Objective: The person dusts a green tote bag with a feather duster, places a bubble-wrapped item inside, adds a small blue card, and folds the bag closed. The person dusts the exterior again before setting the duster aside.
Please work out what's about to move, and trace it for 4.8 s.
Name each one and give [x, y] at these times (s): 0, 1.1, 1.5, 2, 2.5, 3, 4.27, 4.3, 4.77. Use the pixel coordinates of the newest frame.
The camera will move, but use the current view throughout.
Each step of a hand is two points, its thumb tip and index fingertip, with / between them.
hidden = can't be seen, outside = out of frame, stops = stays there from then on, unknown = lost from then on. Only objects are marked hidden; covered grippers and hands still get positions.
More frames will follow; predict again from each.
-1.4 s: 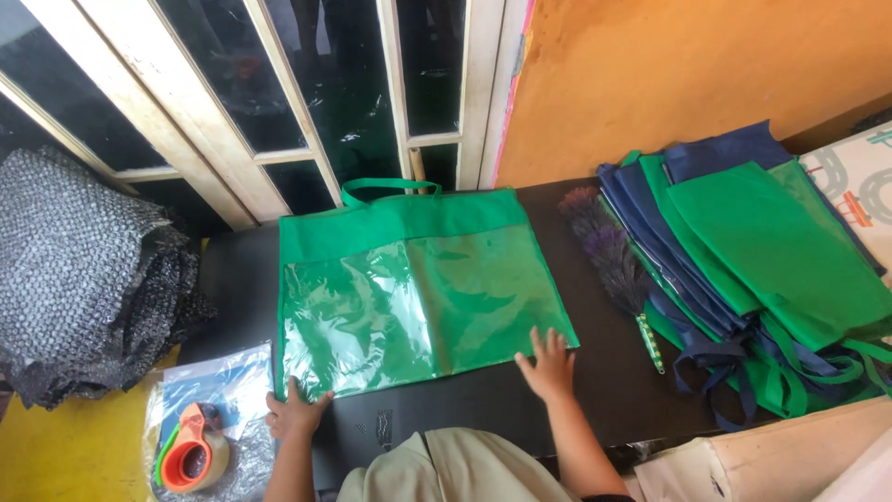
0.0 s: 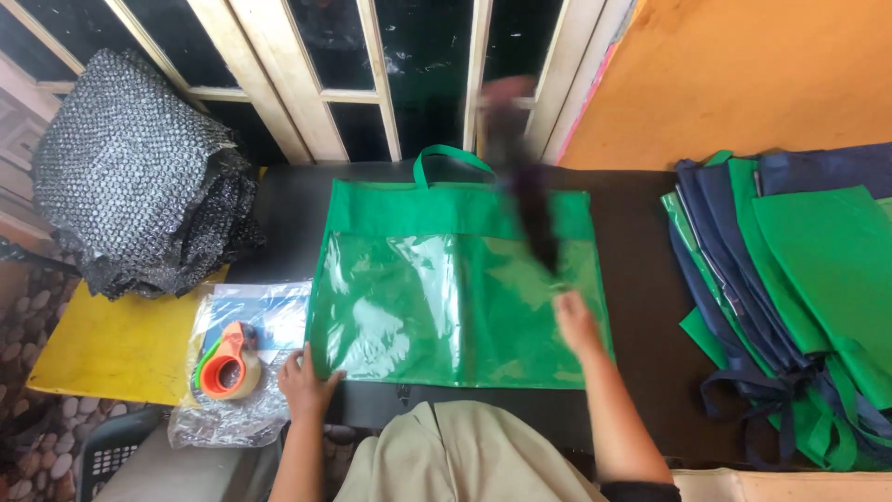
feather duster with green handle: [527, 195] [413, 223] [413, 251] [439, 305] [421, 329] [428, 303] [485, 338] [495, 330] [513, 298]
left hand: [343, 371]/[306, 341] [337, 370]/[307, 351] [338, 371]/[308, 352] [355, 355]/[323, 331] [379, 357]/[356, 336] [379, 357]/[356, 326] stops
right hand: [559, 299]/[558, 304] [452, 287]/[459, 277] [477, 293]/[483, 286] [522, 332]/[532, 358] [505, 351]/[513, 347] [503, 347]/[513, 349] [561, 381]/[574, 381] [565, 381]/[578, 380] [579, 365]/[592, 371]

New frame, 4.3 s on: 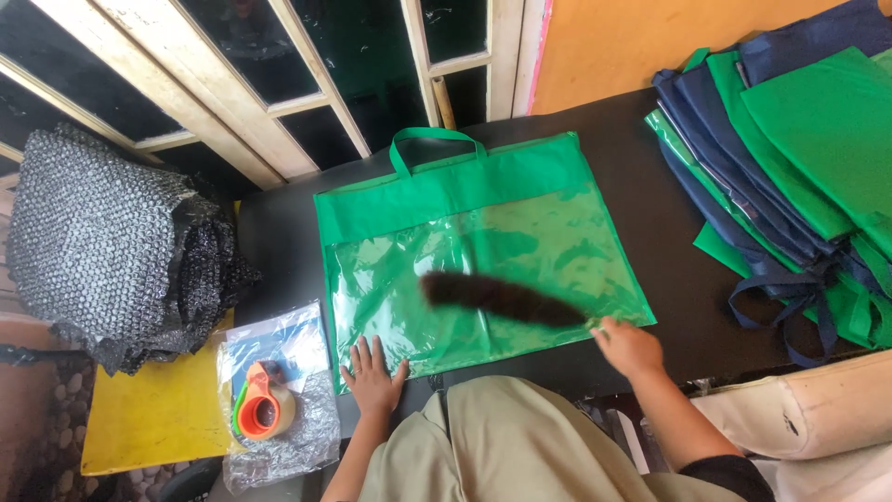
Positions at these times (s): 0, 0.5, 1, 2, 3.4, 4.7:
green tote bag with clear front: [477, 255] [477, 255] [477, 255] [487, 345] [467, 241] [469, 242]
feather duster with green handle: [513, 301] [522, 265] [693, 232] [685, 231] stops
left hand: [407, 360]/[375, 335] [408, 359]/[377, 334] [372, 369]/[334, 355] [126, 479]/[108, 391] [429, 317]/[437, 326] [438, 367]/[439, 371]
right hand: [594, 332]/[607, 328] [604, 313]/[619, 315] [663, 303]/[686, 295] outside [527, 327]/[515, 304] [558, 306]/[561, 284]

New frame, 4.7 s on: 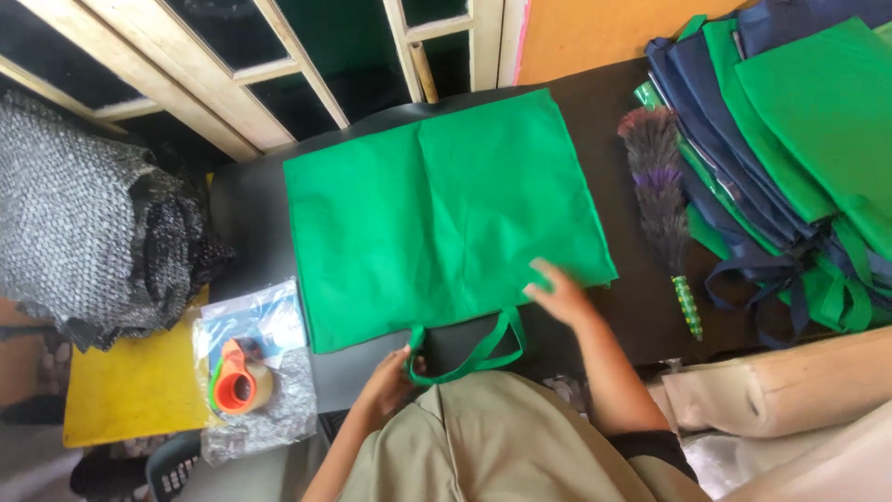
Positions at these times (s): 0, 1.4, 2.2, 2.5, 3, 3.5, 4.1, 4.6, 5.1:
feather duster with green handle: [661, 209] [390, 177] [426, 289] [471, 144] [499, 145] [478, 160] [578, 159] [552, 187] [535, 214]
left hand: [409, 346]/[411, 349] [411, 328]/[377, 316] [411, 327]/[378, 324] [412, 325]/[377, 313] stops
right hand: [528, 288]/[533, 265] [451, 236]/[440, 218] [498, 275]/[502, 266] [519, 200]/[530, 201] [541, 201]/[551, 203] [538, 214]/[548, 211] [622, 229]/[639, 233] [617, 235]/[632, 239] [611, 248]/[627, 245]

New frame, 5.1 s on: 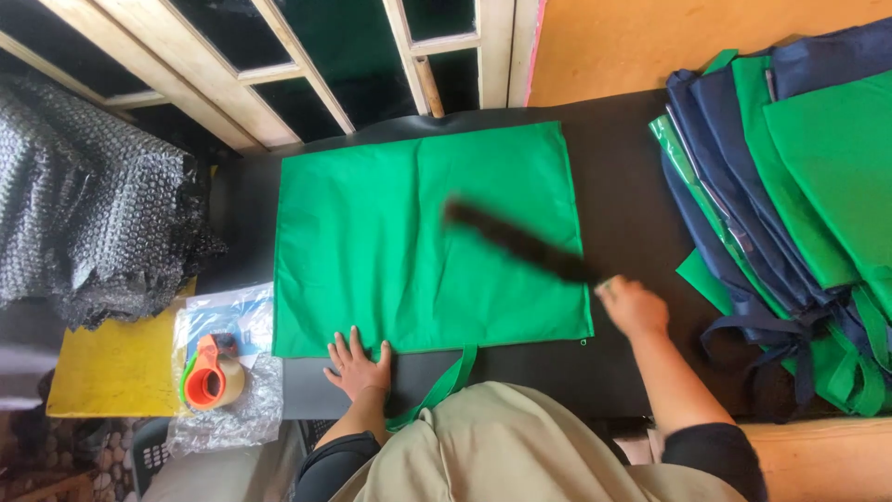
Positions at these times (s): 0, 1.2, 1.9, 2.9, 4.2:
green tote bag with clear front: [429, 240] [417, 240] [481, 210] [457, 247] [514, 354]
feather duster with green handle: [527, 247] [752, 175] stops
left hand: [386, 345]/[353, 328] [479, 262]/[481, 250] [345, 300]/[362, 294] [336, 319]/[356, 314] outside
right hand: [599, 292]/[619, 292] [479, 348]/[509, 281] [515, 346]/[514, 297] [491, 379]/[509, 350] outside

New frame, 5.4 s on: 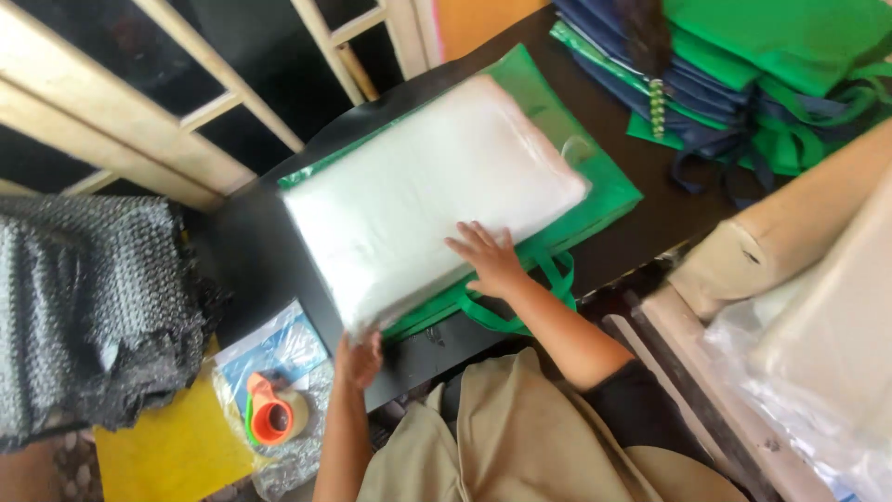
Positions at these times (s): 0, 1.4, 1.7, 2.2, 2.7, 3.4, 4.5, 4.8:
feather duster with green handle: [648, 49] [648, 49] [648, 49] [631, 23] [433, 210] [417, 134] [482, 100] [472, 200]
white plastic-wrapped pillow: [432, 202] [431, 184] [454, 188] stops
left hand: [347, 324]/[370, 329] [345, 307]/[338, 332] [372, 301]/[355, 332] [362, 273]/[324, 290] [381, 271]/[345, 278] [381, 270]/[342, 280] [376, 273]/[340, 280] [375, 274]/[338, 281]
right hand: [473, 285]/[446, 240] [561, 164]/[556, 169] [581, 184]/[582, 178] [638, 111]/[644, 105] [522, 173]/[512, 167] [502, 168]/[491, 151] [572, 143]/[565, 128] [576, 165]/[570, 154]

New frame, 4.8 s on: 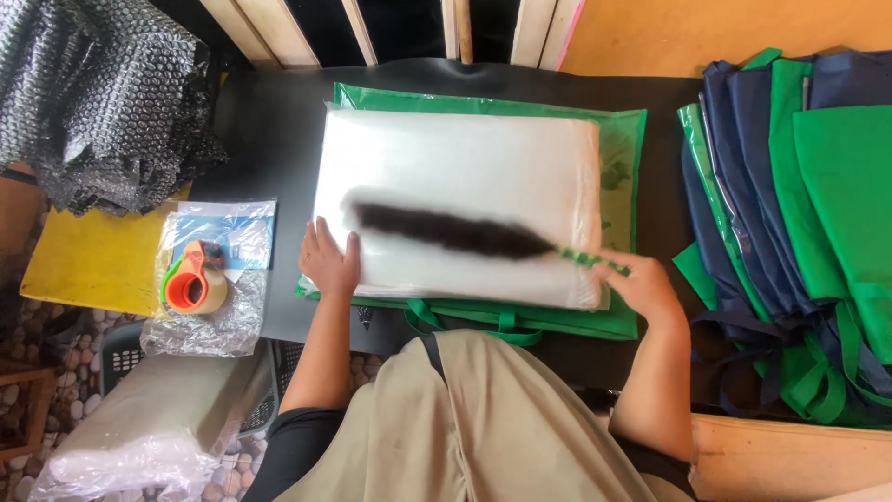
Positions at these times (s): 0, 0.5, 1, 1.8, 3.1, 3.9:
feather duster with green handle: [474, 237] [474, 250] [532, 278] [624, 173] [679, 167] [679, 167]
white plastic-wrapped pillow: [457, 206] [457, 206] [457, 206] [457, 206] [475, 247] [479, 210]
left hand: [355, 236]/[320, 220] [357, 238]/[320, 220] [349, 238]/[320, 221] [354, 235]/[321, 220] [175, 254]/[232, 196] [344, 251]/[328, 262]
right hand: [595, 270]/[599, 254] [594, 274]/[597, 261] [666, 302]/[656, 289] [675, 276]/[676, 261] [767, 330]/[723, 281] [622, 271]/[632, 262]

